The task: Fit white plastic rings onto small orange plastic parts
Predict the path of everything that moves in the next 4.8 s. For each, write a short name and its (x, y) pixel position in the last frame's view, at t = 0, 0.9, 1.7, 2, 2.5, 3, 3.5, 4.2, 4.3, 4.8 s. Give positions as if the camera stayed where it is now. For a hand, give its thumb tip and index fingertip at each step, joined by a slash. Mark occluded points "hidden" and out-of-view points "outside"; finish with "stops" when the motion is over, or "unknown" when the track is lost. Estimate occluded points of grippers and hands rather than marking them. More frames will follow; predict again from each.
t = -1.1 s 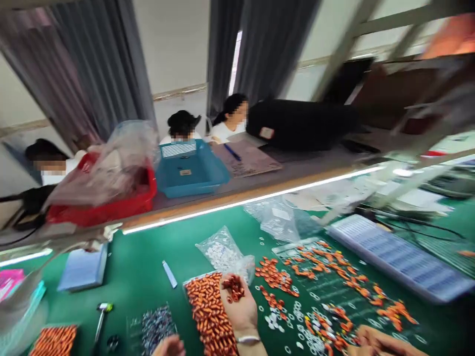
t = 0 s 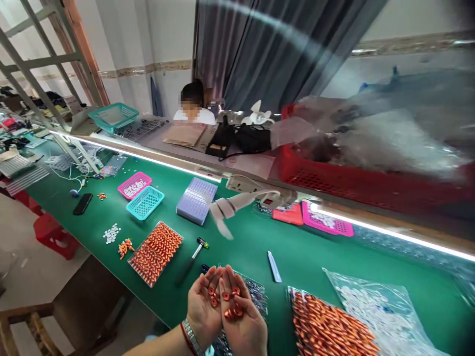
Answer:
handful of orange plastic caps: (233, 306) hidden (170, 287) (170, 286) (169, 285) (169, 283) (150, 283) hidden hidden hidden
small bunch of orange plastic caps: (214, 297) (160, 293) hidden hidden hidden (119, 279) (126, 311) (133, 308) (137, 310) (142, 307)
left hand: (206, 274)/(213, 270) (157, 273)/(157, 270) (133, 265)/(136, 265) (127, 252)/(128, 250) unknown

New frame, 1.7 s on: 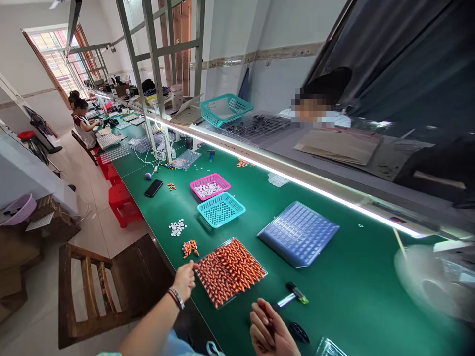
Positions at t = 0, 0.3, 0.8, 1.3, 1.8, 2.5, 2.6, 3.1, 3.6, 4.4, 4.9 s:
handful of orange plastic caps: (270, 325) (270, 324) (270, 322) (270, 321) (242, 305) hidden hidden hidden (256, 341) (255, 352) outside
small bunch of orange plastic caps: hidden hidden hidden (180, 267) (197, 311) (215, 320) (220, 325) (225, 325) (222, 320) (226, 328) (229, 339)
left hand: (197, 261)/(199, 262) (189, 243)/(188, 241) unknown

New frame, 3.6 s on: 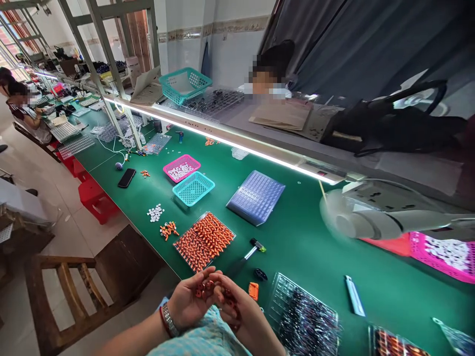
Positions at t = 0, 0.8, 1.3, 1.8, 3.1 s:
handful of orange plastic caps: (229, 300) (228, 309) (230, 319) (224, 316) hidden
small bunch of orange plastic caps: (202, 291) (206, 296) (209, 304) (208, 307) hidden
left hand: (206, 276)/(213, 270) (213, 282)/(224, 281) (211, 275)/(228, 290) (211, 277)/(226, 290) (233, 295)/(230, 314)
right hand: (221, 276)/(212, 280) (226, 289)/(216, 294) (224, 306)/(210, 289) (222, 326)/(211, 293) (249, 291)/(257, 292)

